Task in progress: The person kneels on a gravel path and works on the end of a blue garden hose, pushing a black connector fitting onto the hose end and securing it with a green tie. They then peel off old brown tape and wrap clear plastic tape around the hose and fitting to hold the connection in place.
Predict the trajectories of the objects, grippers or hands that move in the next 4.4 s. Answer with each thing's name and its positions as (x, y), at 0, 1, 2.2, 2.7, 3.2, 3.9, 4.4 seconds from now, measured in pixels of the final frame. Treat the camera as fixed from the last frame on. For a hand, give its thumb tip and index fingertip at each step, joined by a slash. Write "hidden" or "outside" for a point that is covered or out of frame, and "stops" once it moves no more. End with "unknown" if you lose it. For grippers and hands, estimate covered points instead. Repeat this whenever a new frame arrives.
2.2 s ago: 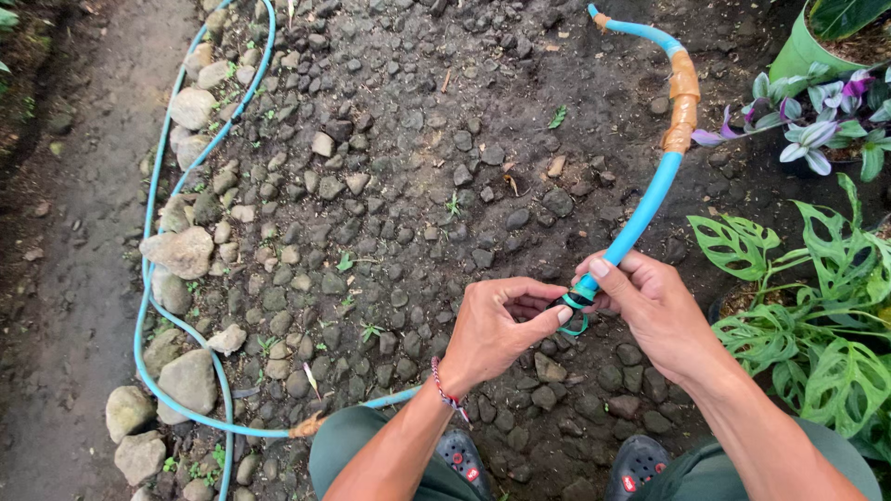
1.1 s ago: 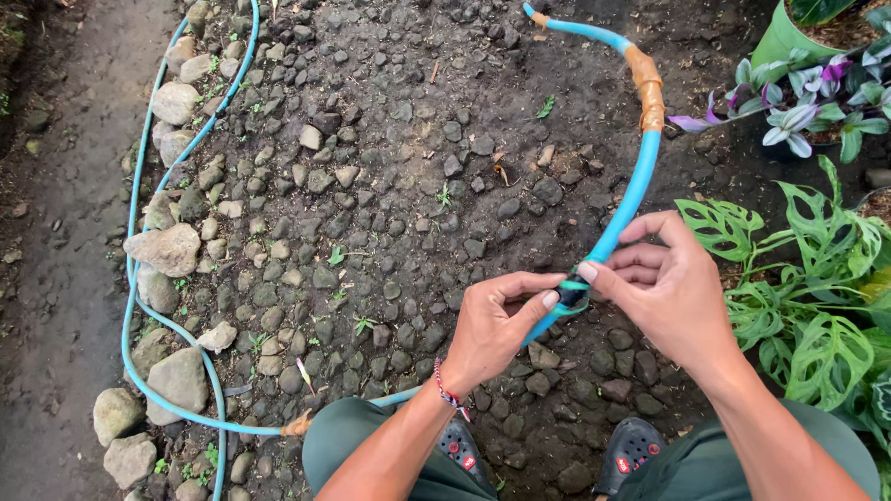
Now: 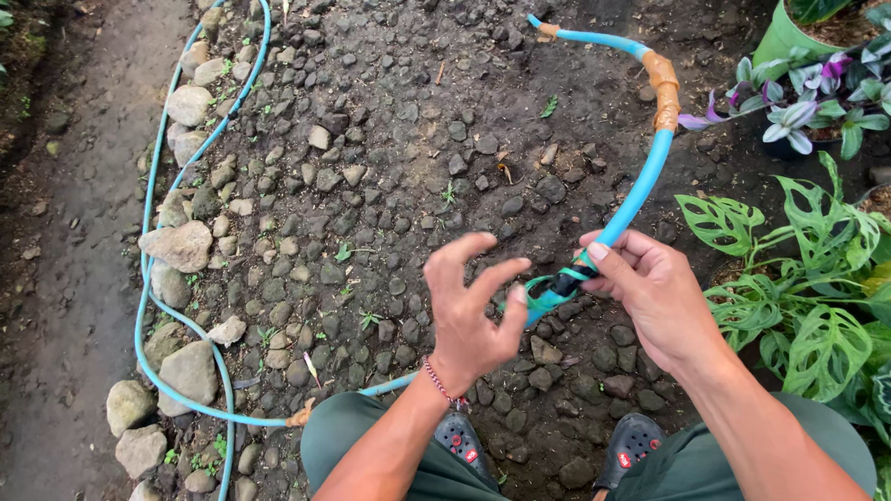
blue garden hose: (604, 241) (592, 279) (600, 245) (611, 247) (609, 232) (573, 223) (569, 238)
green plastic tie: (553, 288) (569, 295) (581, 258) (590, 259) (576, 253) (548, 245) (543, 265)
black rubber strip: (565, 283) (559, 303) (564, 272) (569, 280) (562, 269) (545, 258) (534, 277)
left hand: (517, 287)/(520, 262) (560, 319)/(558, 293) (550, 299)/(544, 267) (558, 301)/(555, 274) (549, 291)/(548, 256) (528, 279)/(514, 243) (532, 289)/(535, 263)
right hand: (595, 249)/(582, 244) (574, 316)/(575, 301) (587, 303)/(579, 281) (594, 293)/(587, 268) (591, 289)/(597, 276) (595, 273)/(597, 283) (592, 261)/(574, 246)

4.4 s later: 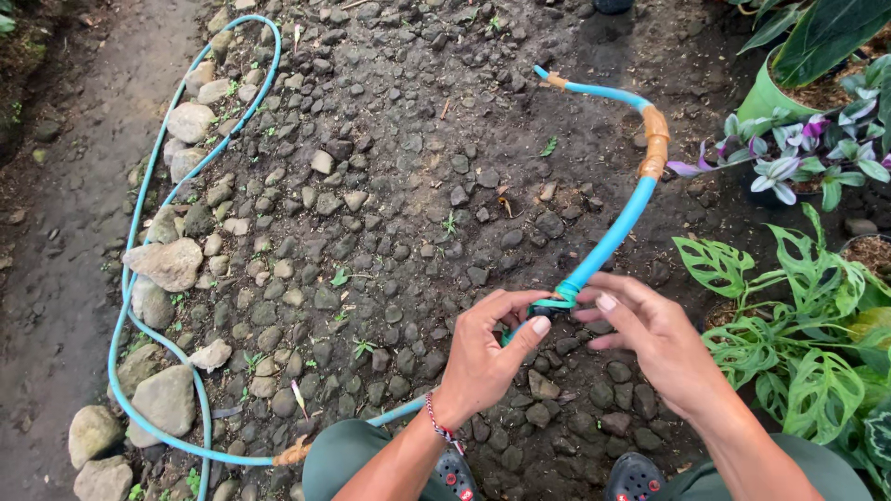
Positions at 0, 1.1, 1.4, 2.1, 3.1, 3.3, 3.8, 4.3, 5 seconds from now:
blue garden hose: (581, 276) (601, 295) (607, 293) (596, 294) (593, 323) (577, 316) (572, 300) (591, 331) (565, 307)
green plastic tie: (554, 302) (572, 339) (543, 343) (604, 318) (608, 309) (580, 314) (584, 343) (683, 366) (687, 367)
black rubber strip: (544, 313) (560, 336) (517, 331) (524, 347) (515, 364) (504, 360) hidden hidden hidden
left hand: (545, 326)/(547, 299) (567, 347)/(558, 319) (472, 287)/(462, 284) (557, 360)/(549, 335) (555, 388)/(543, 364) (542, 380)/(535, 355) (537, 347)/(534, 338) (564, 366)/(557, 361) (543, 348)/(542, 343)
right hand: (602, 299)/(582, 283) (593, 316)/(580, 300) (598, 307)/(587, 299) (654, 302)/(644, 280) (683, 272)/(684, 241) (664, 306)/(669, 270) (624, 365)/(613, 311) (779, 355)/(762, 305) (810, 341)/(775, 342)

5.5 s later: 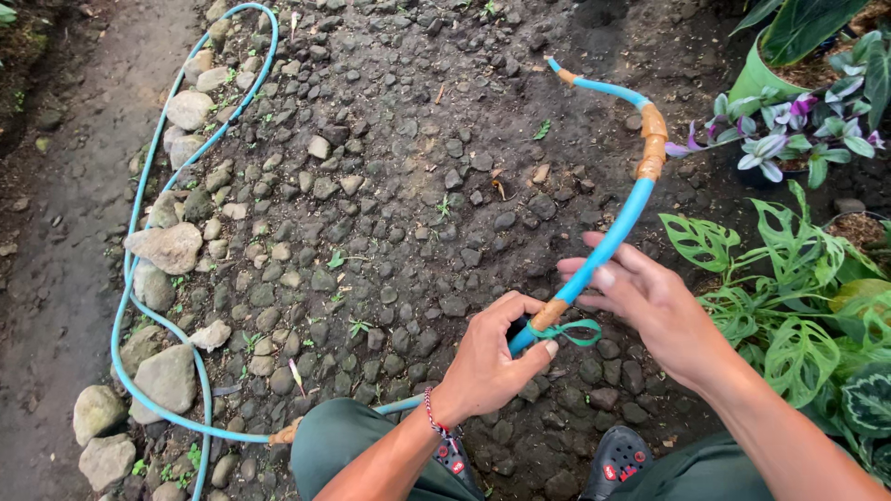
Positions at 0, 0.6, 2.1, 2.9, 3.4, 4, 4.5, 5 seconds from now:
blue garden hose: (574, 287) (574, 265) (578, 268) (621, 294) (573, 293) (594, 324) (573, 307) (603, 340)
green plastic tie: (571, 331) (524, 288) (484, 269) stops
left hand: (551, 349)/(547, 319) (533, 311)/(519, 305) (549, 326)/(542, 296) (578, 354)/(588, 335) (543, 324)/(561, 324) (569, 349)/(567, 352) (552, 330)/(552, 324) (590, 366)/(567, 354)
right hand: (605, 272)/(589, 241) (604, 241)/(585, 233) (607, 240)/(591, 232) (665, 209)/(642, 257) (613, 235)/(566, 246) (710, 219)/(675, 227) (640, 236)/(629, 223) (700, 215)/(683, 245)

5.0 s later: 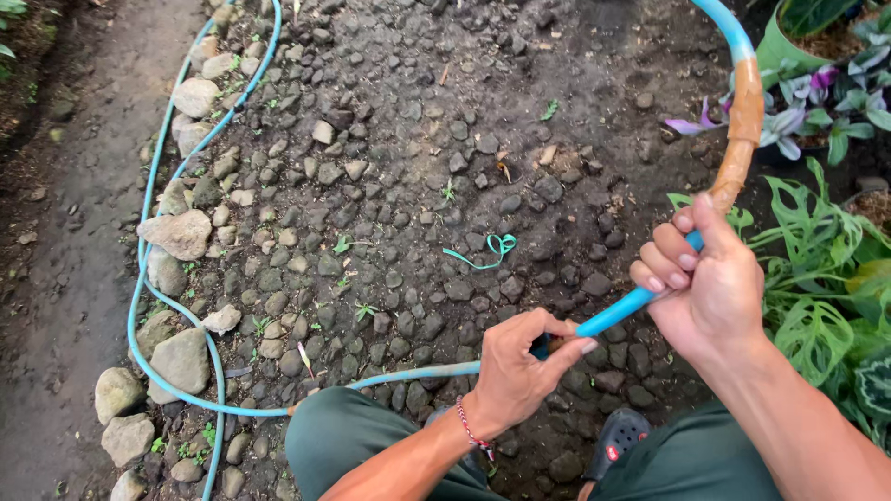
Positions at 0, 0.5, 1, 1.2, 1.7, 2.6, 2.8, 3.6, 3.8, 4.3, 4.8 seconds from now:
blue garden hose: (604, 319) (611, 324) (609, 330) (603, 320) (538, 260) (541, 269) (528, 260) (521, 255) stops
black rubber strip: hidden hidden hidden hidden (502, 293) hidden hidden (600, 258) (556, 271) (478, 294) (555, 283)
left hand: (591, 344)/(568, 332) (581, 350)/(589, 339) (583, 358)/(586, 346) (579, 352)/(584, 340) (531, 307)/(530, 278) (535, 310)/(530, 279) (521, 296)/(512, 269) (515, 294)/(504, 275) (514, 293)/(504, 275) (510, 295)/(503, 272) (506, 294)/(498, 268)
right hand: (706, 189)/(688, 221) (679, 191)/(692, 242) (667, 200)/(685, 244) (644, 190)/(645, 229) (531, 304)/(516, 289) (540, 297)/(530, 297) (563, 284)/(553, 280) (726, 206)/(717, 223) (614, 263)/(610, 251) (520, 310)/(505, 268) (533, 282)/(524, 270)

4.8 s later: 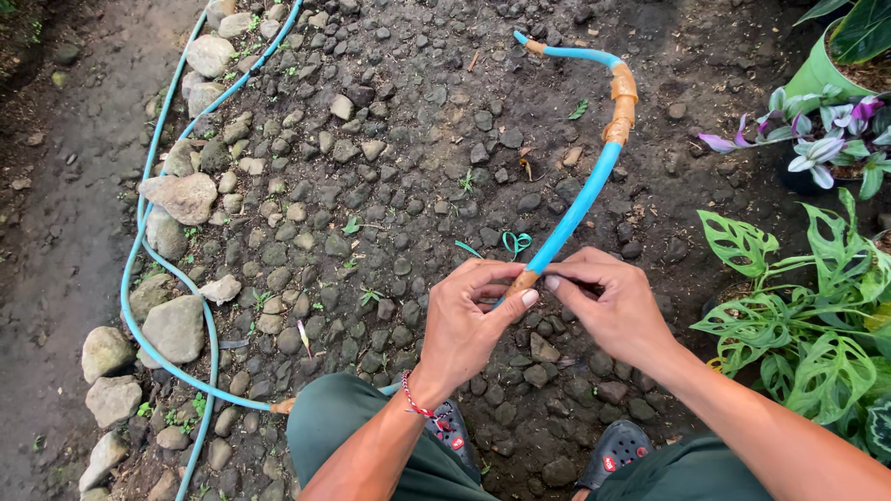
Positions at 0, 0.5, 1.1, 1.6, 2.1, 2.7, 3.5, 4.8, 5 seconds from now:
blue garden hose: (543, 259) (561, 267) (562, 256) (570, 255) (566, 260) (551, 253) (556, 237) (567, 242) (564, 244)
black rubber strip: (578, 288) (562, 349) (572, 336) (580, 324) (573, 308) (527, 287) (538, 276) (537, 266) (535, 262)
left hand: (532, 295)/(524, 267) (550, 303)/(515, 276) (539, 293)/(521, 271) (532, 291)/(542, 273) (547, 297)/(531, 271) (531, 290)/(517, 267) (524, 275)/(518, 261) (528, 269)/(517, 277) (527, 271)/(515, 277)
right hand: (555, 285)/(546, 271) (552, 281)/(536, 293) (562, 277)/(537, 293) (569, 279)/(544, 293) (566, 283)/(541, 295) (539, 291)/(528, 290) (550, 281)/(546, 297) (559, 284)/(546, 216) (543, 237)/(531, 189)

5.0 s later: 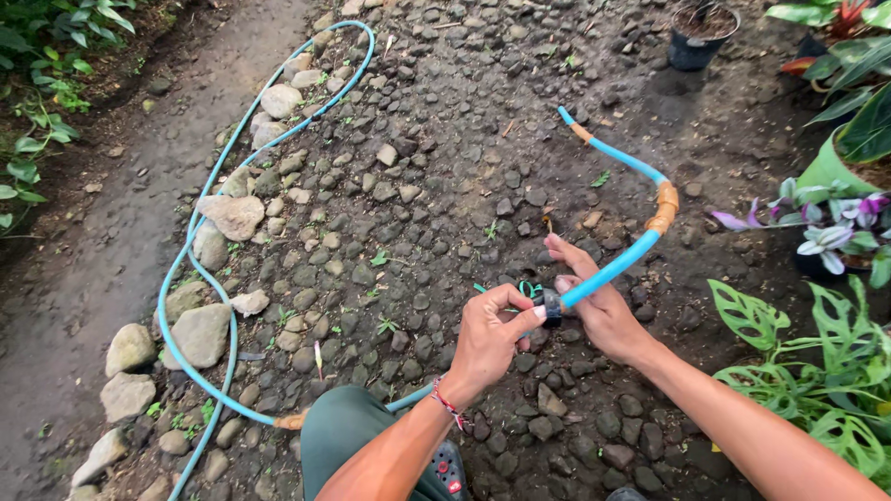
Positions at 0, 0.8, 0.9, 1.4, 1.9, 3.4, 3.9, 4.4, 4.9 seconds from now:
blue garden hose: (579, 292) (558, 296) (555, 294) (557, 295) (543, 291) (551, 309) (556, 278) (529, 279) (540, 288)
black rubber strip: (550, 306) (537, 315) (539, 314) (529, 306) (530, 346) (531, 330) (529, 302) hidden hidden
left hand: (542, 313)/(531, 318) (521, 319)/(511, 325) (518, 316)/(508, 322) (520, 320)/(510, 325) (509, 315)/(503, 317) (524, 340)/(518, 332) (510, 322)/(504, 314) (499, 314)/(499, 295) (505, 325)/(506, 306)
right hand: (560, 284)/(552, 239) (545, 335)/(532, 324) (544, 347)/(532, 343) (547, 324)/(542, 309) (575, 396)/(560, 391) (515, 305)/(538, 293) (532, 327)/(524, 249) (562, 360)/(544, 347) (521, 318)/(511, 320)

